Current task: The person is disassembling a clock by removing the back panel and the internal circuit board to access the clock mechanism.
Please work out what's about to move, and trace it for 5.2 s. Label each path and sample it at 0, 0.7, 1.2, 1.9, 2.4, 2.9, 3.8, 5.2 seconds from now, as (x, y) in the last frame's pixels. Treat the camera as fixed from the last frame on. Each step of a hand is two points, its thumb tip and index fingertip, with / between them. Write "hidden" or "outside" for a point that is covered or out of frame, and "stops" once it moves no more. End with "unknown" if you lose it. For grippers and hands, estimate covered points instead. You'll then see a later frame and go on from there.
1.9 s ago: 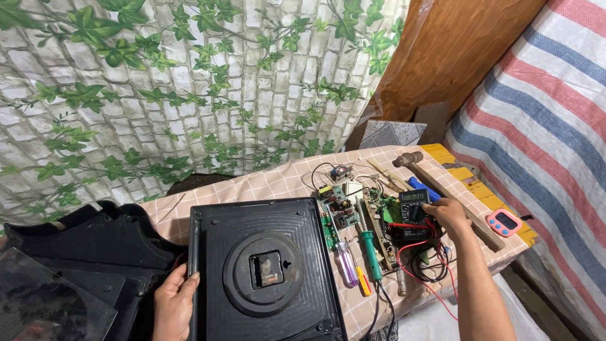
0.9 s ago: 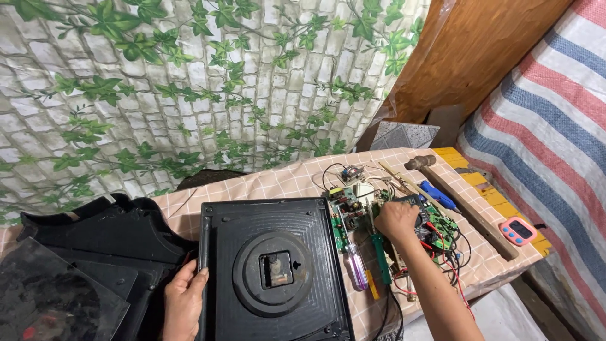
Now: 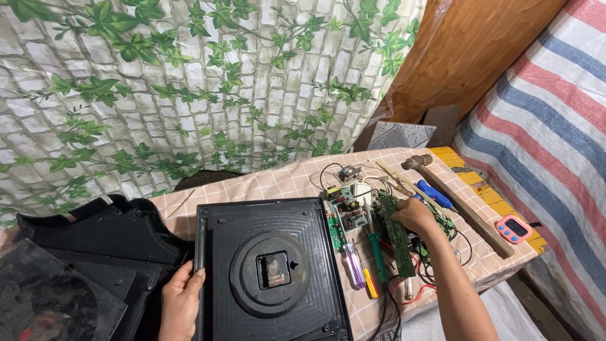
purple-handled screwdriver: (353, 263) (353, 263) (353, 263) (353, 263) (353, 263) (351, 254) (374, 250) hidden
long narrow circuit board: (395, 235) (392, 237) (382, 235) (385, 241) stops
right hand: (395, 217)/(396, 218) (414, 218)/(412, 218) (401, 260)/(398, 262) (388, 262)/(398, 250) (385, 262)/(399, 246) (350, 262)/(356, 246) (374, 256)/(379, 247) (334, 240)/(342, 240)

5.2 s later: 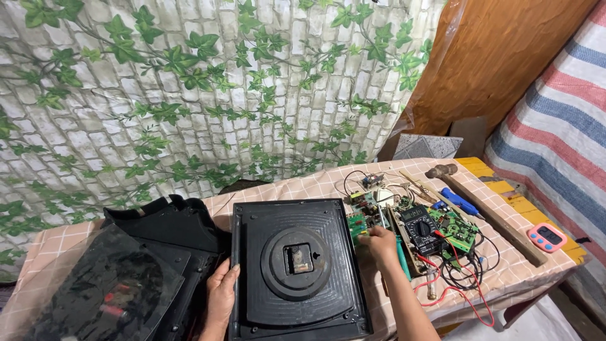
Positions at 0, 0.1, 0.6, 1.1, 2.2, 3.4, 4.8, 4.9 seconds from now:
small green circuit board with copper tabs: (358, 227) (361, 225) (363, 247) (322, 273) (298, 269) (290, 275) (296, 298) (297, 298)
yellow-handled screwdriver: (390, 280) (390, 280) (390, 280) (390, 280) (386, 277) (356, 295) (337, 299) (339, 299)
left hand: (237, 266)/(237, 254) (237, 267)/(237, 254) (241, 264)/(242, 251) (254, 269)/(240, 246) (276, 260)/(275, 257) (271, 270)/(272, 288) (270, 282)/(290, 271) (269, 281)/(296, 271)
right hand: (357, 238)/(365, 238) (365, 235)/(368, 234) (376, 262)/(381, 260) (336, 287)/(343, 280) (383, 284)/(395, 288) (340, 298)/(334, 287) (317, 300)/(324, 301) (318, 300)/(325, 300)

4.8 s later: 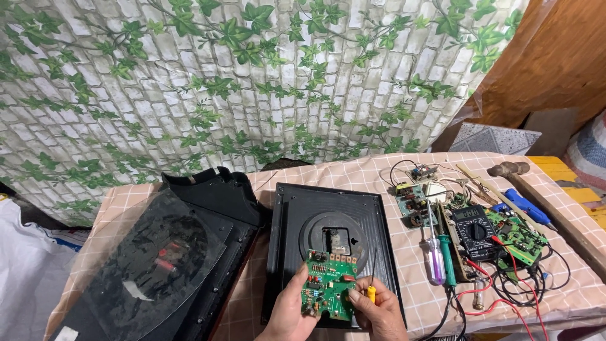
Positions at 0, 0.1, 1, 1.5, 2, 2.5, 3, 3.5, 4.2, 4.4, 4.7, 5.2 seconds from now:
small green circuit board with copper tabs: (329, 285) (330, 285) (330, 281) (328, 281) (332, 285) (333, 288) (325, 282) (328, 282) (330, 280) (337, 299) (328, 305) (323, 299)
yellow-handled screwdriver: (371, 294) (373, 294) (389, 296) (373, 299) (376, 299) (369, 306) (386, 294) (362, 281) (371, 272) (374, 266) (367, 270) (368, 267)
left hand: (305, 266)/(325, 258) (304, 265)/(332, 259) (308, 269)/(345, 263) (320, 308)/(331, 271) (321, 314)/(336, 277) (319, 304)/(339, 274) (301, 273)/(324, 253) (344, 306)/(319, 257) (338, 305)/(305, 248) (313, 296)/(316, 254) (330, 301)/(343, 274) (323, 289)/(322, 274)
right hand: (350, 290)/(357, 292) (351, 290)/(358, 292) (365, 281)/(359, 276) (345, 288)/(341, 290) (346, 289)/(348, 301) (346, 291)/(343, 295) (366, 292)/(364, 282) (355, 280)/(345, 277) (358, 278)/(348, 265) (361, 273)/(352, 265) (353, 275)/(347, 270) (356, 269)/(346, 263)

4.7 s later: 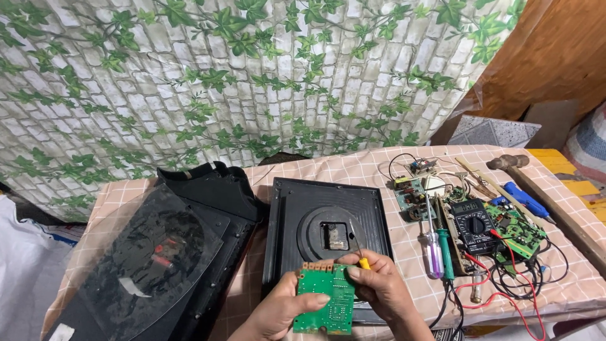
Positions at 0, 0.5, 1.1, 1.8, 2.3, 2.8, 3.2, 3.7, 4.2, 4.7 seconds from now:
small green circuit board with copper tabs: (325, 298) (321, 292) (313, 283) (314, 284) (315, 283) (316, 280) stops
yellow-handled screwdriver: (365, 263) (366, 261) (381, 294) (377, 297) (377, 298) (376, 300) (373, 302) (368, 299) (369, 295) (373, 295)
left hand: (327, 294)/(340, 267) (320, 282)/(319, 267) (316, 276)/(321, 252) (317, 278)/(321, 252) stops
right hand: (350, 269)/(344, 263) (354, 262)/(344, 257) (372, 298)/(371, 286) (366, 299)/(364, 287) (366, 298)/(365, 289) (368, 297)/(364, 291) (366, 300)/(362, 295) (362, 304)/(362, 300) (364, 299)/(362, 290) (383, 301)/(378, 294)

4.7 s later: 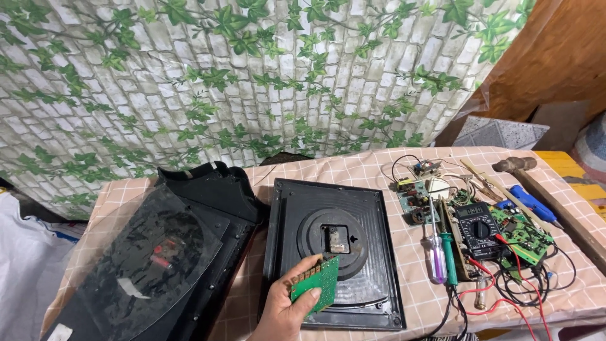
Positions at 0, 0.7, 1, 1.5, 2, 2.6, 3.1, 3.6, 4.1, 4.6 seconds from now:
small green circuit board with copper tabs: (315, 284) (312, 286) (313, 288) (314, 289) (313, 291) (315, 288) (321, 271) (316, 273) stops
yellow-handled screwdriver: (375, 303) (380, 303) (378, 304) (377, 303) (378, 306) (389, 299) (374, 288) (365, 283) stops
left hand: (318, 289)/(320, 257) (315, 286)/(317, 256) (315, 287)/(317, 257) (316, 287)/(319, 257) (316, 288)/(319, 258) (310, 279)/(304, 267) (291, 235)/(333, 237) (289, 235)/(333, 236) (289, 239)/(333, 237) (290, 241)/(334, 239)
right hand: (386, 311)/(380, 304) (375, 300)/(370, 293) (373, 298)/(368, 293) (374, 298)/(369, 294) (374, 301)/(369, 296) (377, 301)/(377, 291) (367, 290)/(364, 274) (358, 288)/(354, 271) (358, 290)/(356, 275) (358, 291)/(356, 276)

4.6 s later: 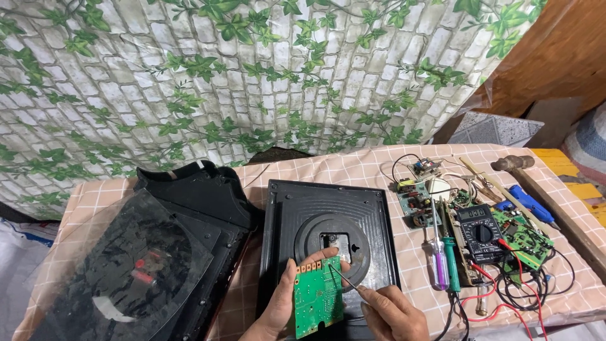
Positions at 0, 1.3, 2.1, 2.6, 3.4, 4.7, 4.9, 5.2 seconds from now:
small green circuit board with copper tabs: (318, 296) (317, 302) (313, 295) (317, 293) (311, 290) (323, 274) (332, 252) (352, 248)
yellow-handled screwdriver: (369, 302) (378, 305) (384, 305) (364, 312) (363, 315) (380, 286) (380, 302) (407, 271)
left hand: (291, 258)/(337, 251) (293, 261)/(343, 259) (283, 253)/(332, 248) (284, 259)/(334, 248) (270, 259)/(323, 243) (294, 245)/(318, 218) (312, 225)/(320, 210) (323, 226)/(335, 219)
right hand: (363, 306)/(360, 291) (372, 310)/(365, 298) (362, 304)/(361, 301) (344, 308)/(347, 317) (351, 308)/(345, 308) (362, 280)/(360, 265) (359, 294)/(362, 270) (387, 262)/(384, 262)

